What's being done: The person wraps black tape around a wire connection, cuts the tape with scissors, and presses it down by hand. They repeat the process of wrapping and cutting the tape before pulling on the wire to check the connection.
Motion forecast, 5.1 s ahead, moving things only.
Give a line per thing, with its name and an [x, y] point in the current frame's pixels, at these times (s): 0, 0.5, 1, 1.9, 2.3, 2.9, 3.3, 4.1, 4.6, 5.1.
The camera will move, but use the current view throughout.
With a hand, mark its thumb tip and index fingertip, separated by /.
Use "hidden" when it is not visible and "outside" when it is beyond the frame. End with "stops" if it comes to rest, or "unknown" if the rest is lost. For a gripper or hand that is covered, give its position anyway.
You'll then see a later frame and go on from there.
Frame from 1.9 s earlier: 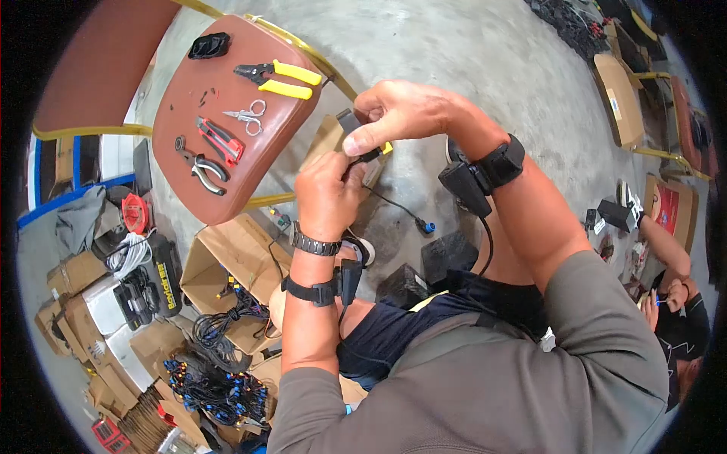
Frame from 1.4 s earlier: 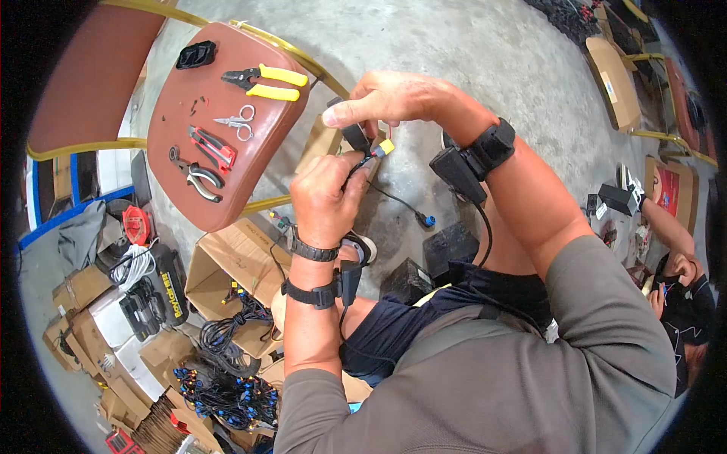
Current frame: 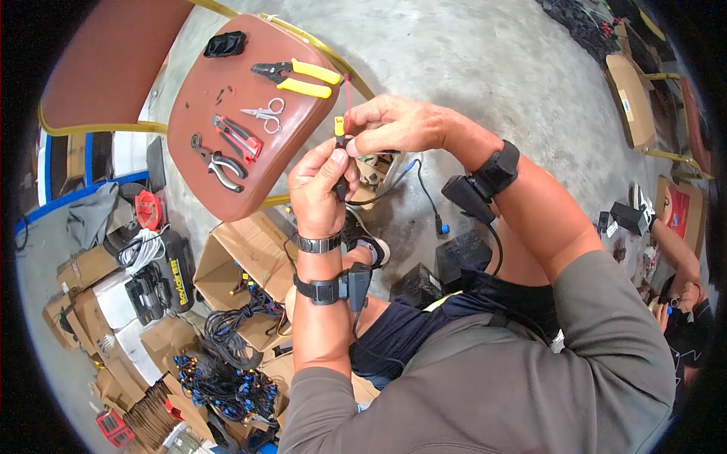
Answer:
black electrical tape roll: hidden hidden hidden [349, 142] [359, 136] [370, 122] [377, 123] [386, 161] hidden hidden
black cable with yellow connector: [341, 182] [332, 179] [325, 141] [359, 180] [377, 198] [371, 167] [366, 175] [360, 159] [331, 182] [332, 181]
left hand: [338, 150]/[347, 138] [323, 151]/[324, 128] [323, 147]/[310, 126] [339, 151]/[334, 142] [361, 156]/[356, 160] [377, 162]/[370, 166] [384, 167]/[376, 172] [364, 159]/[360, 148] [322, 148]/[335, 141] [322, 147]/[329, 131]
right hand: [356, 149]/[340, 147] [346, 138]/[343, 140] [346, 136]/[345, 140] [352, 163]/[331, 128] [373, 162]/[358, 132] [370, 143]/[366, 117] [369, 138]/[388, 128] [359, 104]/[374, 130] [339, 152]/[333, 154] [341, 138]/[342, 143]

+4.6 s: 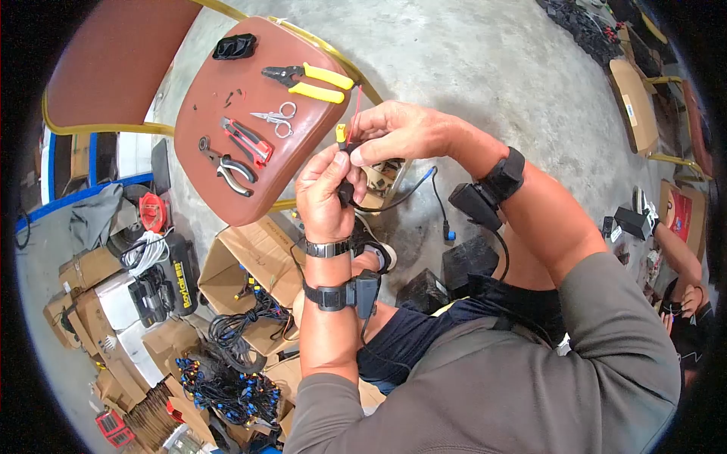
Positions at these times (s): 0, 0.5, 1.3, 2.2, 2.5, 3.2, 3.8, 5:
black electrical tape roll: hidden hidden hidden hidden hidden hidden [395, 110] [412, 82]
black cable with yellow connector: [345, 188] [346, 187] [346, 151] [390, 161] [394, 164] [390, 155] [366, 137] [382, 117]
left hand: [337, 154]/[349, 147] [336, 152]/[343, 137] [349, 151]/[343, 140] [375, 149]/[388, 135] [378, 155]/[392, 145] [389, 160]/[385, 147] [369, 137]/[362, 139] [387, 122]/[389, 111]
right hand: [355, 158]/[348, 160] [355, 144]/[355, 148] [368, 146]/[366, 149] [383, 130]/[386, 134] [383, 131]/[387, 133] [381, 137]/[384, 135] [378, 118]/[379, 115] [387, 99]/[384, 95]

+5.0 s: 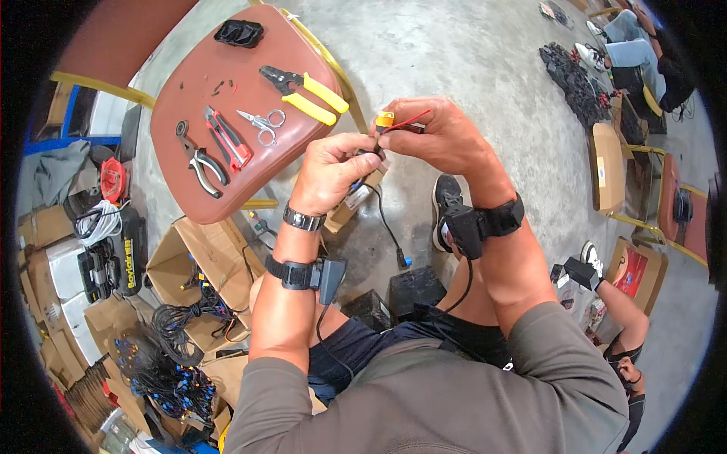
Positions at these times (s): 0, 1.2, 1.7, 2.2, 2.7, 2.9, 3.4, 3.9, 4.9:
black electrical tape roll: [411, 128] hidden hidden [369, 164] [379, 163] [380, 162] [379, 164] [370, 159] [387, 169]
black cable with yellow connector: [373, 154] [349, 135] [335, 142] [331, 138] [338, 139] [337, 140] [335, 150] [331, 144] [343, 147]
left hand: [375, 159]/[379, 147] [352, 143]/[352, 131] [340, 136]/[337, 126] [332, 140]/[335, 128] [343, 143]/[344, 127] [345, 144]/[346, 128] [347, 149]/[346, 139] [340, 145]/[339, 133] [343, 151]/[344, 136]
right hand: [383, 140]/[381, 133] [364, 129]/[365, 125] [351, 134]/[349, 128] [351, 140]/[342, 133] [353, 139]/[349, 139] [351, 137]/[353, 140] [350, 135]/[353, 141] [345, 127]/[348, 142] [353, 144]/[352, 150]

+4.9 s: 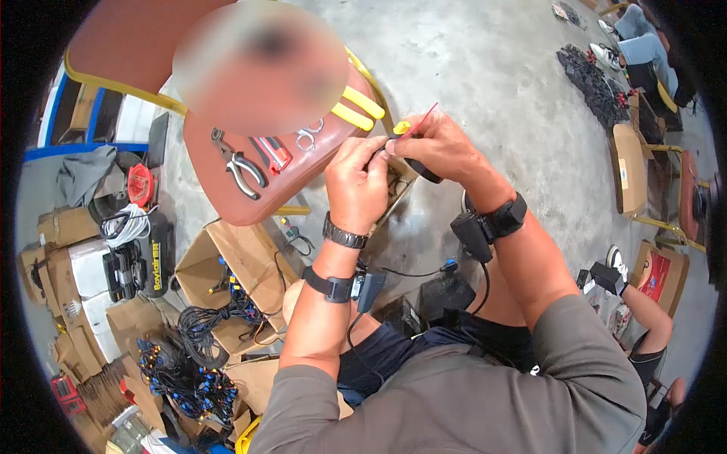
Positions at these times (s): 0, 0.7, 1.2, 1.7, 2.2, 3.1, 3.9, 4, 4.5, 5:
black electrical tape roll: [424, 171] [343, 213] [312, 229] [305, 229] [331, 215] [405, 227] [404, 242] stops
black cable with yellow connector: [382, 150] [324, 209] [307, 214] [296, 217] [310, 209] [369, 213] [382, 218] stops
small silver scissors: [308, 133] [308, 133] [296, 131] [317, 125] [391, 185] [424, 199] [428, 208] stops
left hand: [382, 154]/[383, 139] [323, 213]/[322, 196] [301, 227]/[301, 215] [290, 228]/[293, 214] [312, 221]/[311, 204] [384, 226]/[384, 194] [380, 230]/[392, 210] [380, 229]/[392, 209] [382, 232]/[394, 210] [385, 234]/[398, 206]
right hand: [391, 148]/[390, 154] [347, 214]/[326, 192] [304, 147]/[307, 138] [321, 148]/[316, 130] [393, 208]/[380, 194] [446, 218]/[432, 201] [439, 229]/[420, 211] [439, 229]/[420, 212] [438, 230]/[420, 214] [443, 223]/[425, 210]

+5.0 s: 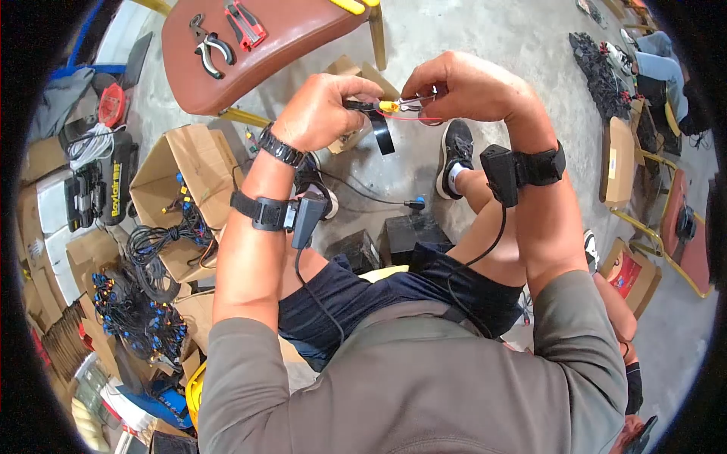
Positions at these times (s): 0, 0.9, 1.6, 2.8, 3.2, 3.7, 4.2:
black electrical tape roll: [382, 134] [381, 133] [381, 134] [291, 64] [270, 49] [282, 15] outside
black cable with yellow connector: [358, 106] [363, 110] [364, 114] [223, 80] [208, 84] [211, 72] [278, 31]
small silver scissors: [411, 103] [415, 106] [416, 112] [292, 19] [282, 13] [295, 21] [295, 21]
left hand: [357, 121]/[377, 94] [359, 122]/[385, 101] [355, 124]/[377, 107] [243, 82]/[239, 62] [225, 72]/[216, 66] [229, 56]/[221, 45] [277, 39]/[278, 28]
right hand: [429, 115]/[409, 98] [430, 118]/[412, 102] [430, 119]/[410, 104] [289, 19]/[286, 12] [280, 15]/[283, 9] [269, 5]/outside [297, 9]/[283, 7]

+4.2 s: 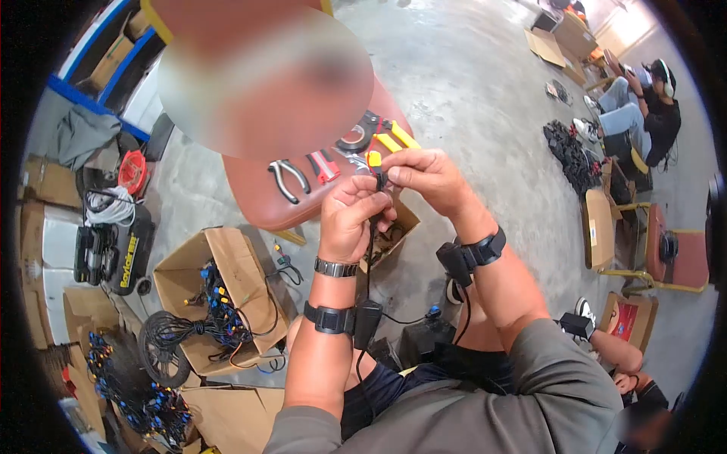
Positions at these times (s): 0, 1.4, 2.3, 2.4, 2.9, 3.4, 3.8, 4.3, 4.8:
black cable with yellow connector: [378, 187] [462, 185] [445, 182] [446, 183] [432, 181] [439, 179] [459, 176] [452, 197] [451, 215]
left hand: [379, 195]/[377, 184] [458, 179]/[465, 168] [441, 161]/[449, 168] [438, 162]/[448, 169] [440, 172]/[436, 167] [451, 181]/[448, 173] [454, 180]/[458, 184] [437, 216]/[448, 215] [445, 250]/[438, 251]
right hand: [393, 172]/[380, 166] [469, 159]/[444, 167] [466, 142]/[438, 152] [465, 148]/[442, 154] [449, 154]/[441, 156] [451, 152]/[439, 156] [468, 148]/[451, 153] [463, 162]/[443, 166] [451, 178]/[436, 185]

